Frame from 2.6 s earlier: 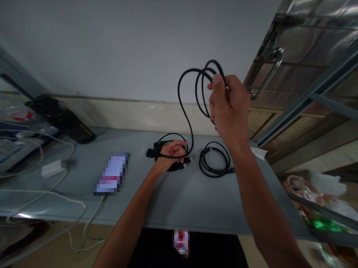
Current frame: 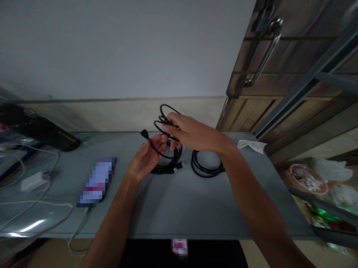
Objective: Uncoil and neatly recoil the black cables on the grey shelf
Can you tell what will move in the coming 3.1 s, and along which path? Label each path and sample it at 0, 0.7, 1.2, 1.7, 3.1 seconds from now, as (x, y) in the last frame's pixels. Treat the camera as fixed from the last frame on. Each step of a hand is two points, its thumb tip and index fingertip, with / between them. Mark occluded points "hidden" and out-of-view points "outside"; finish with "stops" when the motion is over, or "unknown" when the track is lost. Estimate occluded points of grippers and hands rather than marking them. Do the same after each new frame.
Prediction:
coiled black cable: (166, 132) (176, 128) (204, 119) (197, 121) (156, 143)
left hand: (152, 139)/(158, 139) (146, 141)/(153, 130) (141, 137)/(149, 127) (144, 138)/(151, 129) (146, 139)/(145, 138)
right hand: (161, 127)/(169, 132) (202, 67)/(201, 92) outside/(315, 42) outside/(268, 54) (158, 161)/(159, 164)

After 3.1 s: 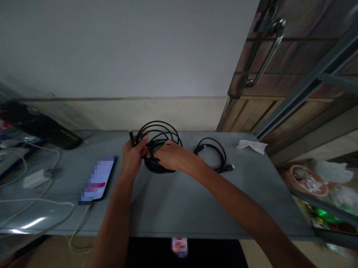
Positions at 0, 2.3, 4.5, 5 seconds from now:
coiled black cable: (158, 141) (161, 158) hidden hidden
coiled black cable: (211, 156) (238, 213) hidden hidden
left hand: (147, 137)/(147, 136) (221, 192)/(220, 187) (81, 172)/(93, 162) (194, 193)/(195, 172)

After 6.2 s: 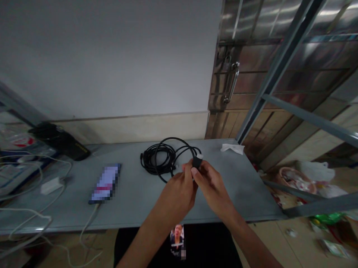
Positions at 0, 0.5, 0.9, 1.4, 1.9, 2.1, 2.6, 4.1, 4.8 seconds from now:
coiled black cable: (158, 160) (158, 160) (158, 160) (158, 160) (157, 158) (158, 157) (160, 159) (169, 162) (194, 157)
coiled black cable: (179, 155) (198, 159) (187, 171) (159, 154) (158, 159) (159, 159) (161, 158) (170, 160) (195, 154)
left hand: (191, 181)/(197, 164) (179, 174)/(180, 166) (165, 159)/(168, 153) (149, 145)/(146, 141) (150, 156)/(147, 147) (151, 157)/(148, 148) (153, 160)/(147, 149) (160, 156)/(161, 150) (155, 151)/(158, 152)
right hand: (191, 169)/(189, 169) (225, 155)/(215, 165) (208, 153)/(203, 166) (169, 143)/(167, 151) (166, 156)/(165, 151) (167, 154)/(166, 151) (170, 151)/(172, 149) (155, 187)/(162, 170) (191, 174)/(198, 164)

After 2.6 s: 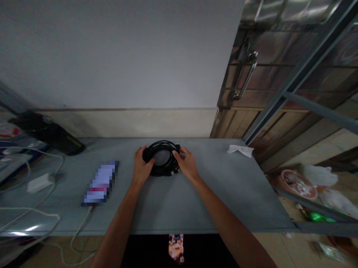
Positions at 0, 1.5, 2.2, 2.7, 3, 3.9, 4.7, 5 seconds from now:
coiled black cable: (162, 160) (172, 162) (200, 159) stops
coiled black cable: (162, 156) (173, 160) (200, 155) stops
left hand: (153, 158)/(148, 146) (162, 155)/(163, 148) (157, 150)/(159, 150) (146, 147)/(149, 150) stops
right hand: (173, 150)/(174, 148) (155, 190)/(164, 171) (196, 177)/(203, 167) (239, 145)/(233, 157) (235, 145)/(232, 157) (237, 144)/(232, 157) (236, 144)/(232, 156) (226, 147)/(227, 157)

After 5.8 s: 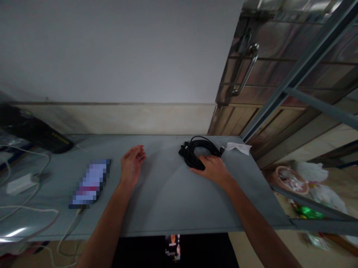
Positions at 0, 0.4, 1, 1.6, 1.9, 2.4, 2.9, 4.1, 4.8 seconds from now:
coiled black cable: (201, 151) (201, 151) (239, 85) (156, 126) (176, 162) (177, 166) (168, 164) (157, 141) (183, 124)
left hand: (141, 146)/(141, 148) (142, 147)/(144, 148) (146, 148)/(150, 150) (168, 167)/(169, 156) (172, 169)/(170, 163) (169, 169)/(173, 163) (163, 162)/(164, 155) (136, 150)/(138, 148) (134, 151)/(134, 149)
right hand: (191, 169)/(198, 162) (201, 160)/(203, 163) (317, 41)/(269, 81) (147, 93)/(150, 115) (143, 154)/(154, 155) (161, 182)/(161, 166) unknown

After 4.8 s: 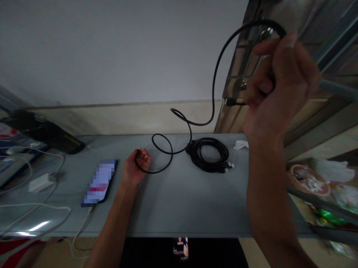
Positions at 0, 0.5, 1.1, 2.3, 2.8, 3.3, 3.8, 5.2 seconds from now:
coiled black cable: hidden hidden hidden hidden hidden hidden (210, 151) (263, 102)
coiled black cable: (187, 123) (160, 145) (157, 155) (154, 160) (155, 160) (155, 161) (157, 158) (156, 158)
left hand: (140, 151)/(139, 149) (141, 151)/(146, 146) (142, 146)/(152, 145) (145, 150)/(142, 147) (143, 149)/(143, 145) (140, 148)/(140, 147) (162, 154)/(162, 152) (175, 162)/(172, 160)
right hand: (293, 34)/(259, 59) (167, 114)/(168, 125) (158, 173)/(155, 174) (158, 170)/(158, 169) (190, 157)/(192, 151) (196, 164)/(202, 160) (201, 156)/(202, 153) (310, 80)/(291, 108)

